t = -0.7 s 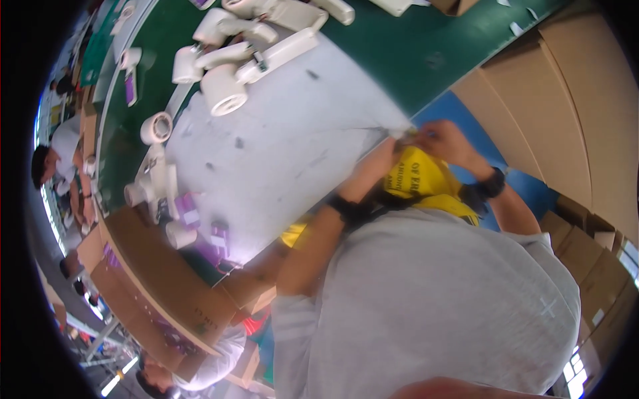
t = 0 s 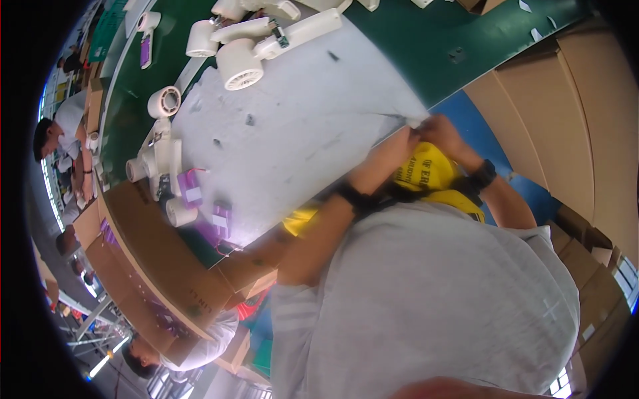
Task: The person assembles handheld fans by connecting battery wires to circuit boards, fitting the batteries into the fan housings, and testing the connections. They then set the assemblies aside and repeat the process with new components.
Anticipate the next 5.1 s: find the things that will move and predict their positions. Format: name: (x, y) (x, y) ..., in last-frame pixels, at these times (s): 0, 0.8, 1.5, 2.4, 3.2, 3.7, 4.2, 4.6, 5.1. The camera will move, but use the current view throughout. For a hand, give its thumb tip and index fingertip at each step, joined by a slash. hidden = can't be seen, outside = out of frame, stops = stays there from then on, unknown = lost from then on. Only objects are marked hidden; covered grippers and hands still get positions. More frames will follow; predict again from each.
black smartphone: hidden (425, 134) (455, 142) (454, 139) (448, 136) (455, 135) (453, 131) (451, 127) hidden
left hand: (419, 141)/(416, 120) (408, 145)/(400, 124) (412, 147)/(402, 130) (401, 145)/(413, 138) (426, 130)/(433, 141) (426, 138)/(427, 138) (429, 132)/(430, 132) (432, 130)/(435, 132) (441, 124)/(441, 125)
right hand: (416, 132)/(419, 131) (438, 148)/(425, 119) (456, 153)/(444, 133) (463, 123)/(436, 135) (461, 158)/(439, 126) (444, 132)/(442, 118) (429, 131)/(431, 127) (466, 139)/(468, 142) (445, 137)/(440, 134)

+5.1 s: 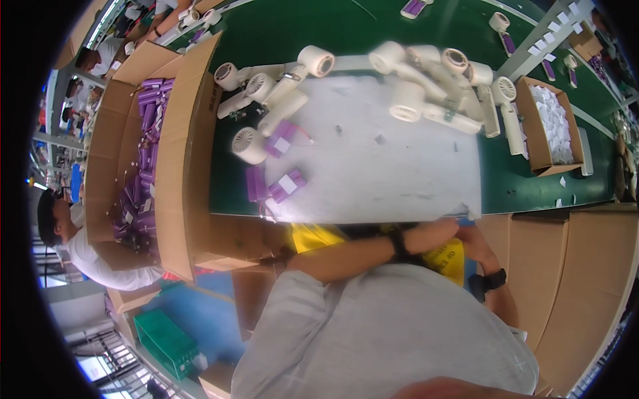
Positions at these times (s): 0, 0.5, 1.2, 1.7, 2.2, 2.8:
small red and white packet: hidden hidden (399, 244) (386, 253) (351, 250) (392, 391)
left hand: (453, 228)/(450, 229) (434, 254)/(447, 236) (389, 241)/(389, 239) (384, 236)/(380, 250) (308, 228)/(329, 242) outside
right hand: (448, 239)/(444, 235) (464, 243)/(467, 238) (400, 242)/(405, 241) (389, 246)/(386, 245) (360, 249)/(351, 241) (394, 374)/(395, 363)

